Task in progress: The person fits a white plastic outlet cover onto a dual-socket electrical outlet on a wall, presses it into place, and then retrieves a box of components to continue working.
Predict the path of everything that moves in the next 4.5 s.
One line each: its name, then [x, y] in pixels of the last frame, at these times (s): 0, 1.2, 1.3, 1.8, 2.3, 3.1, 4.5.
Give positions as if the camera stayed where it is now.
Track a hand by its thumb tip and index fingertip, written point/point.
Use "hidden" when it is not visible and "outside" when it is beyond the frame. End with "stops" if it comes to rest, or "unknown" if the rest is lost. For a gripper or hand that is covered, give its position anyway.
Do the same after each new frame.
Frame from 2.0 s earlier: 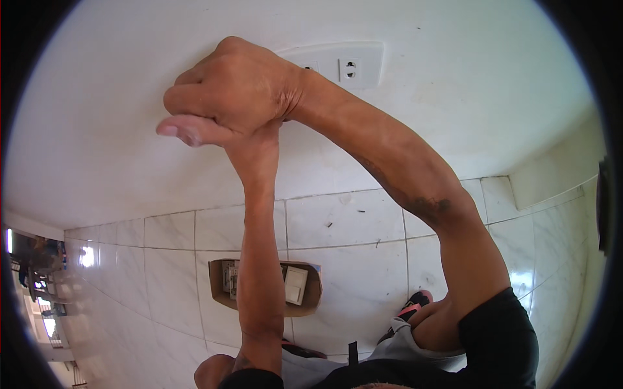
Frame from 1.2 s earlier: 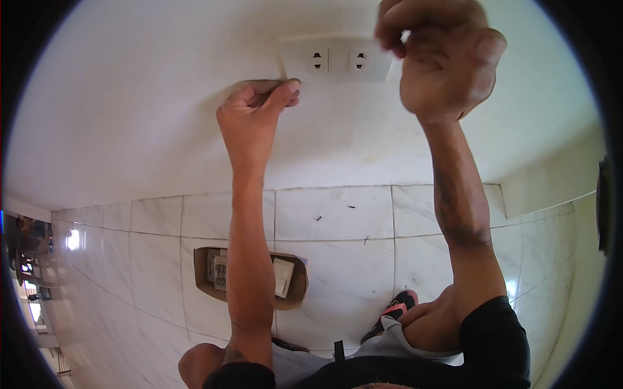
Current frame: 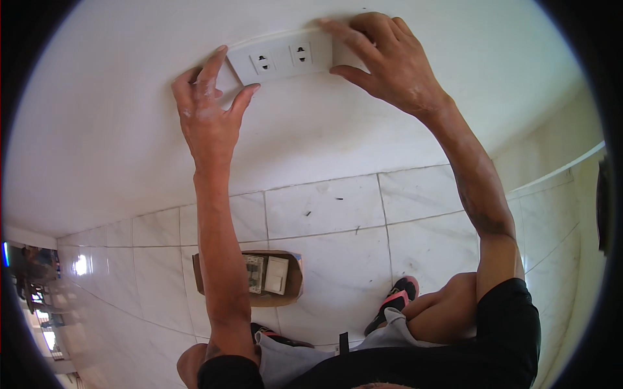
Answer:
white plastic outlet cover: [282, 57] [270, 59] [271, 59] [285, 53] [261, 59] [283, 57] [279, 56]
left hand: [254, 88]/[225, 48] [245, 90]/[209, 62] [245, 91]/[209, 61] [236, 91]/[208, 58] [242, 91]/[217, 57] [262, 86]/[234, 48] [256, 77]/[228, 48]
right hand: [341, 70]/[324, 28] [262, 200]/[296, 177] [246, 199]/[279, 177] [222, 161]/[239, 139] [226, 18]/outside [333, 55]/[317, 23] outside

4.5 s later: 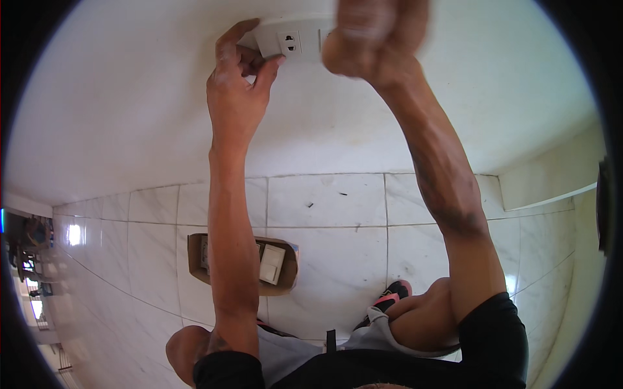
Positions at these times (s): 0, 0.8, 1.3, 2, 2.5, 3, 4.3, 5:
left hand: [279, 60]/[255, 27] [137, 77]/[138, 65] [113, 86]/[113, 74] [281, 69]/[265, 88] [277, 62]/[262, 81] [255, 40]/[265, 78] [260, 31]/[277, 65] [268, 37]/[271, 85]
right hand: outside [207, 143]/[175, 132] [204, 99]/[176, 95] [292, 143]/[281, 140] [378, 62]/[370, 55] [379, 60]/[373, 55] [352, 89]/[347, 84] [334, 106]/[329, 101]

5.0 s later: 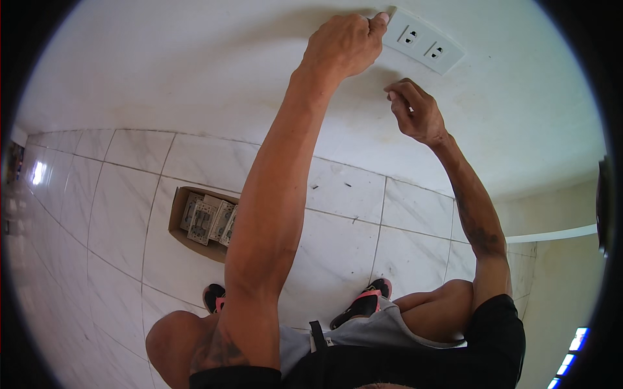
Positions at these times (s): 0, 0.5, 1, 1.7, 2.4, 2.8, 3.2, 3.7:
left hand: [380, 17]/[355, 55] [389, 45]/[366, 51] [388, 51]/[362, 54] [393, 25]/[376, 15] [394, 19]/[387, 6] [420, 39]/[404, 9] [415, 41]/[404, 27] [386, 96]/[387, 94]
right hand: [393, 96]/[389, 91] [378, 99]/[376, 94] [365, 109]/[363, 106] [440, 62]/[443, 56] [444, 59]/[455, 42] [442, 64]/[439, 50] [390, 94]/[389, 82] [364, 143]/[362, 135]

